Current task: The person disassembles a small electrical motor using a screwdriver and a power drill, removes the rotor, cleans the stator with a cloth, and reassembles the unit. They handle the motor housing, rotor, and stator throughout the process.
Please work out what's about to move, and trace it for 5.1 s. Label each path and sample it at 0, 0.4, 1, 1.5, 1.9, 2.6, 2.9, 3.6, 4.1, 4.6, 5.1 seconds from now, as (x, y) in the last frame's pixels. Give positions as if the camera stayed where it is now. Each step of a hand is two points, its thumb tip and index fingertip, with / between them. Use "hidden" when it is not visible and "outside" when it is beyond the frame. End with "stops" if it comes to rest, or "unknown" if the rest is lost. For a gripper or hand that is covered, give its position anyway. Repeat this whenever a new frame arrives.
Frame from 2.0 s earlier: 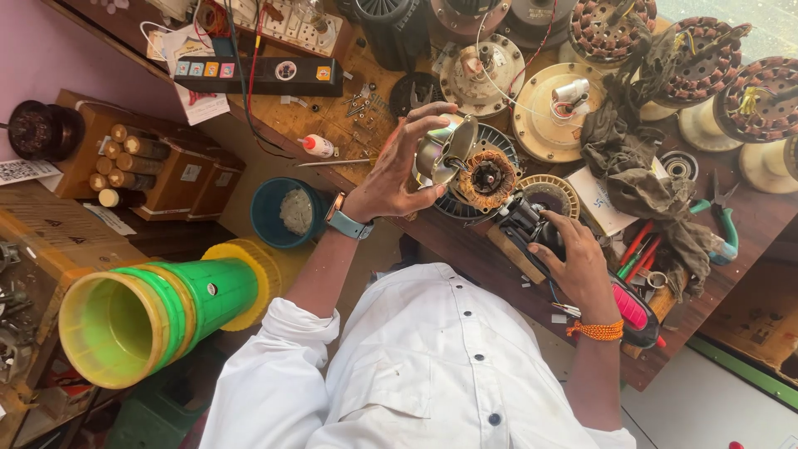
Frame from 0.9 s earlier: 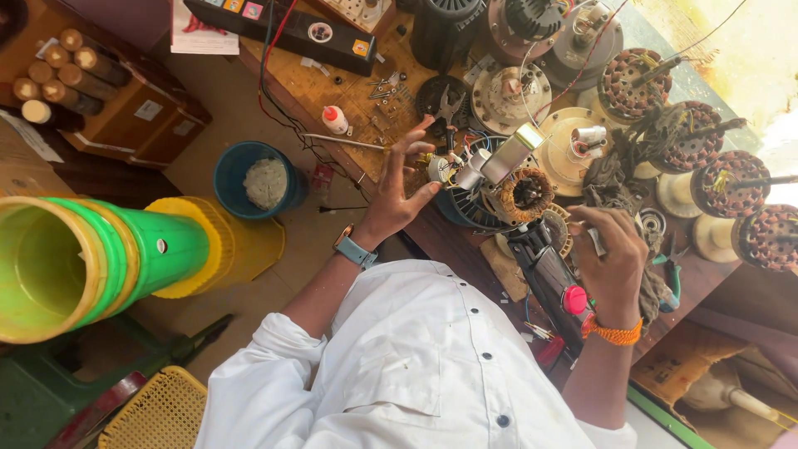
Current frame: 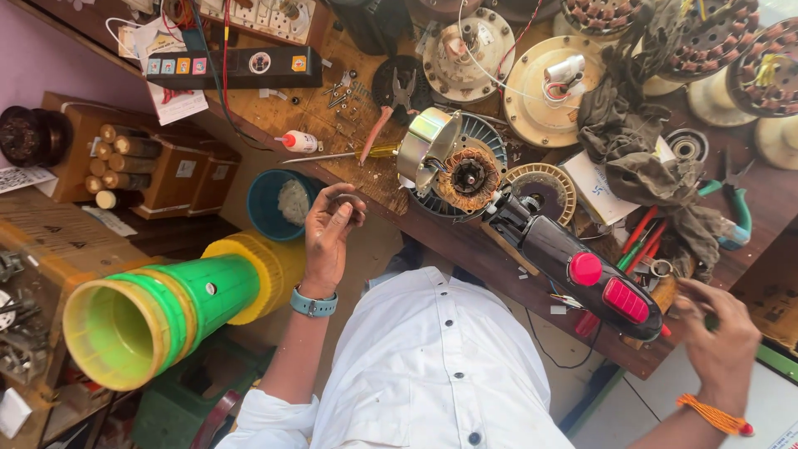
small metal washer: (348, 202) (357, 201) (353, 201) (372, 202) (384, 190) (337, 206) (328, 201) (375, 211) (358, 211) (394, 220) hidden
left hand: (347, 206)/(351, 189) (355, 204)/(358, 190) (354, 204)/(358, 191) (374, 211)/(377, 194) (387, 199)/(391, 181) (340, 212)/(341, 198) (330, 203)/(332, 192) (381, 217)/(381, 202) (363, 215)/(363, 202) (403, 227)/(403, 211) (436, 210)/(458, 185)
right hand: (681, 296)/(691, 287) (704, 323)/(676, 312) (639, 308)/(654, 292) (651, 300)/(662, 296) (558, 213)/(574, 210) (516, 181)/(523, 161) (545, 176)/(536, 163) (534, 189)/(517, 172) (523, 184)/(529, 176) (497, 184)/(516, 175) (552, 243)/(564, 220)

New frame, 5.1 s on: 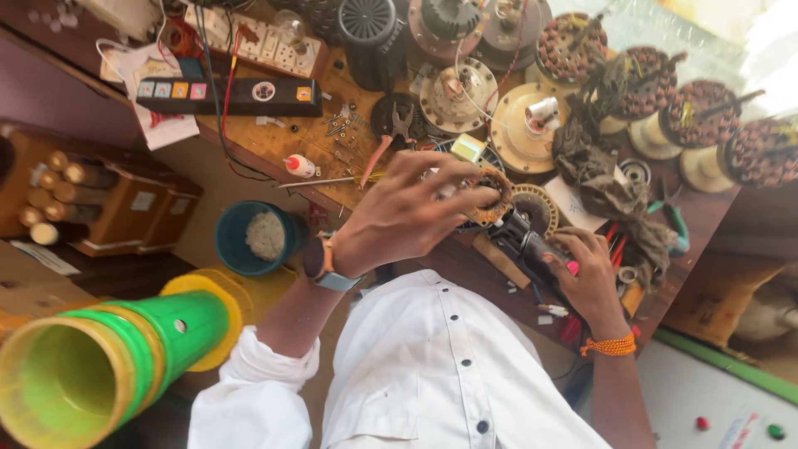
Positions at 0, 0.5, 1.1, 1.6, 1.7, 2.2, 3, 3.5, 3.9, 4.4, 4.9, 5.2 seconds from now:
metal motor end cover: (466, 151) (466, 151) (438, 157) (460, 180) (469, 186) (471, 186) (397, 160) (419, 165) (467, 197) (478, 200) (477, 199) (490, 193)
left hand: (459, 220)/(486, 195) (422, 188)/(439, 80) (438, 209)/(451, 113) (443, 221)/(476, 143) (449, 224)/(483, 147) (440, 220)/(483, 145) (371, 186)/(390, 133) (400, 192)/(416, 133) (439, 229)/(489, 165) (442, 225)/(506, 175) (430, 236)/(495, 151) (464, 228)/(499, 127)
right hand: (541, 256)/(550, 235) (502, 265)/(526, 221) (454, 227)/(488, 156) (450, 226)/(489, 162) (451, 225)/(487, 167) (461, 225)/(484, 173) (440, 228)/(472, 163) (438, 230)/(470, 164) (445, 234)/(470, 175) (496, 223)/(501, 173) (499, 232)/(522, 175) (465, 237)/(500, 154)

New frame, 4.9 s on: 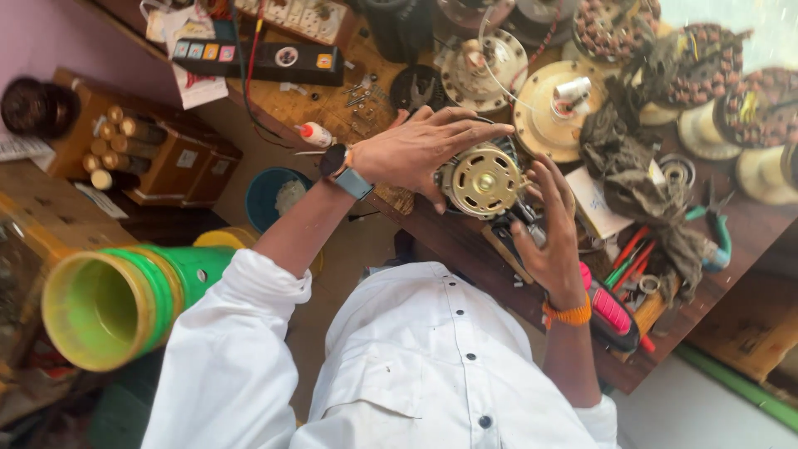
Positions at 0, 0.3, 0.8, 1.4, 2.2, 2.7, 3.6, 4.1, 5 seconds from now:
metal motor end cover: (483, 181) (486, 177) (501, 164) (515, 168) (500, 175) (502, 171) (492, 173) (499, 172) (501, 172)
fan motor stator with black and pink stand: (536, 247) (528, 248) (521, 248) (525, 253) (546, 275) (550, 274) (557, 260) (561, 258) (563, 253)
left hand: (431, 215)/(506, 129) (470, 211)/(514, 103) (488, 196)/(526, 97) (495, 197)/(543, 101) (481, 190)/(527, 114) (486, 211)/(540, 108) (484, 216)/(510, 133) (489, 210)/(521, 138) (483, 206)/(512, 132)
right hand: (502, 218)/(532, 158) (465, 219)/(509, 133) (482, 180)/(527, 126) (493, 183)/(544, 133) (480, 186)/(535, 140) (478, 184)/(538, 143) (474, 193)/(528, 148) (484, 193)/(530, 141) (489, 190)/(538, 146)

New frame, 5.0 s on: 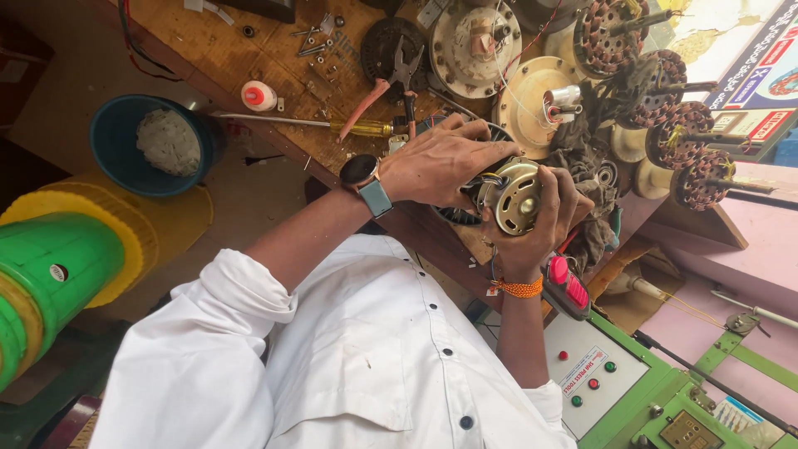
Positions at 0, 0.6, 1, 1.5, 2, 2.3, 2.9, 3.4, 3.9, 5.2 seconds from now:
metal motor end cover: (516, 197) (524, 202) (525, 200) (516, 200) (513, 203) (489, 207) (464, 181) (465, 180) (464, 177) (486, 182)
fan motor stator with black and pink stand: (549, 268) (538, 281) (533, 270) (531, 273) (516, 250) (488, 245) (507, 231) (498, 228) stops
left hand: (470, 210)/(519, 146) (475, 202)/(489, 163) (451, 142)/(458, 130) (452, 98)/(478, 65) (457, 234)/(549, 137) (450, 239)/(548, 184) (446, 207)/(494, 151) (447, 202)/(490, 156) (443, 201)/(491, 159) (516, 160)/(508, 78)
right hand: (482, 198)/(543, 167) (478, 200)/(548, 165) (475, 206)/(538, 159) (461, 195)/(538, 161) (462, 241)/(527, 184) (459, 262)/(497, 214) (496, 255)/(508, 210) (486, 252)/(500, 207) (490, 251)/(499, 209) (488, 250)/(496, 212)

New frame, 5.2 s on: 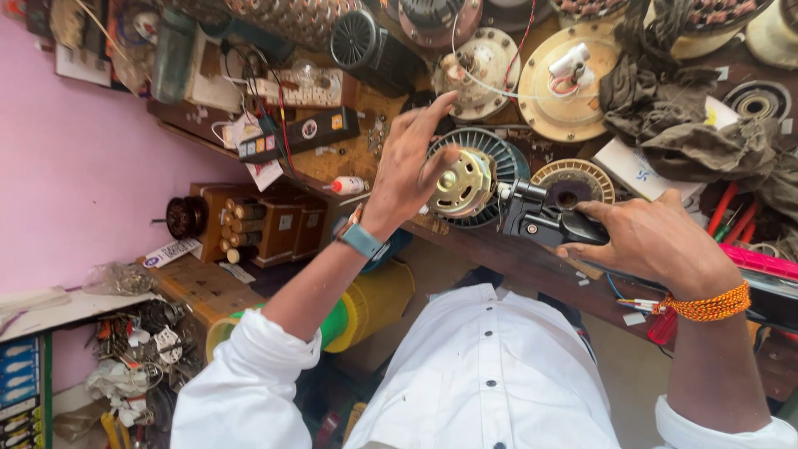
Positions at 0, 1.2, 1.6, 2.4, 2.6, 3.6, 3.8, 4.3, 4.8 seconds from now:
metal motor end cover: (459, 182) (473, 200) (473, 200) (492, 170) (496, 168) (490, 183) (483, 174) (505, 169) (504, 163)
fan motor stator with black and pink stand: (582, 229) (577, 280) (586, 258) (619, 226) (620, 225) (628, 223) (631, 226) (643, 218) (647, 201)
left hand: (462, 152)/(450, 91) (509, 149)/(481, 171) (510, 130)/(508, 104) (495, 207)/(515, 121) (505, 205)/(520, 130) (474, 224)/(490, 165) (475, 213)/(476, 149) (494, 212)/(495, 156) (504, 200)/(477, 147)
right hand: (563, 255)/(585, 210) (570, 305)/(592, 253) (562, 282)/(588, 234) (579, 251)/(606, 207) (582, 250)/(610, 206) (594, 246)/(620, 206) (591, 245)/(616, 204) (598, 241)/(617, 200) (595, 235)/(613, 176)

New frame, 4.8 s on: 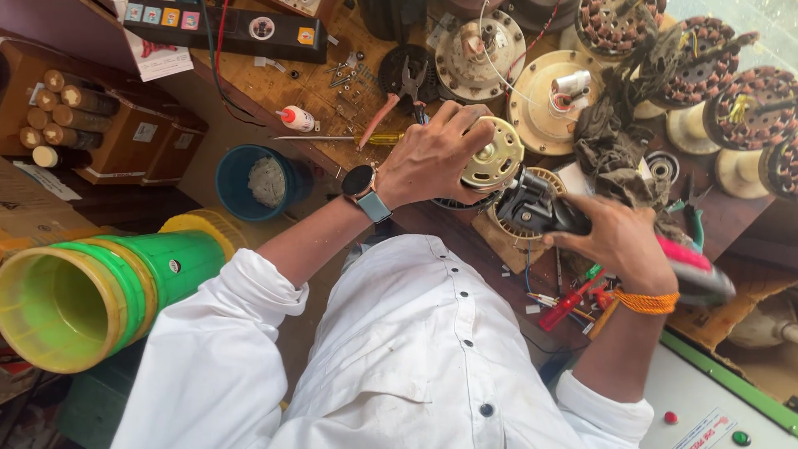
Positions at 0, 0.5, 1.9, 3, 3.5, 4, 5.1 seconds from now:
metal motor end cover: (490, 153) (496, 155) (428, 139) (438, 133) (442, 138) stops
left hand: (487, 188)/(489, 131) (486, 194)/(484, 131) (437, 194)/(432, 72) (423, 150)/(391, 58) (284, 175)/(267, 139) (277, 174)/(289, 140) (256, 159)/(275, 136)
right hand: (542, 238)/(563, 192) (468, 197)/(496, 130) (461, 188)/(502, 135) (505, 172)/(511, 157) (507, 174)/(508, 152) (523, 172)/(531, 159) (573, 186)/(572, 204)

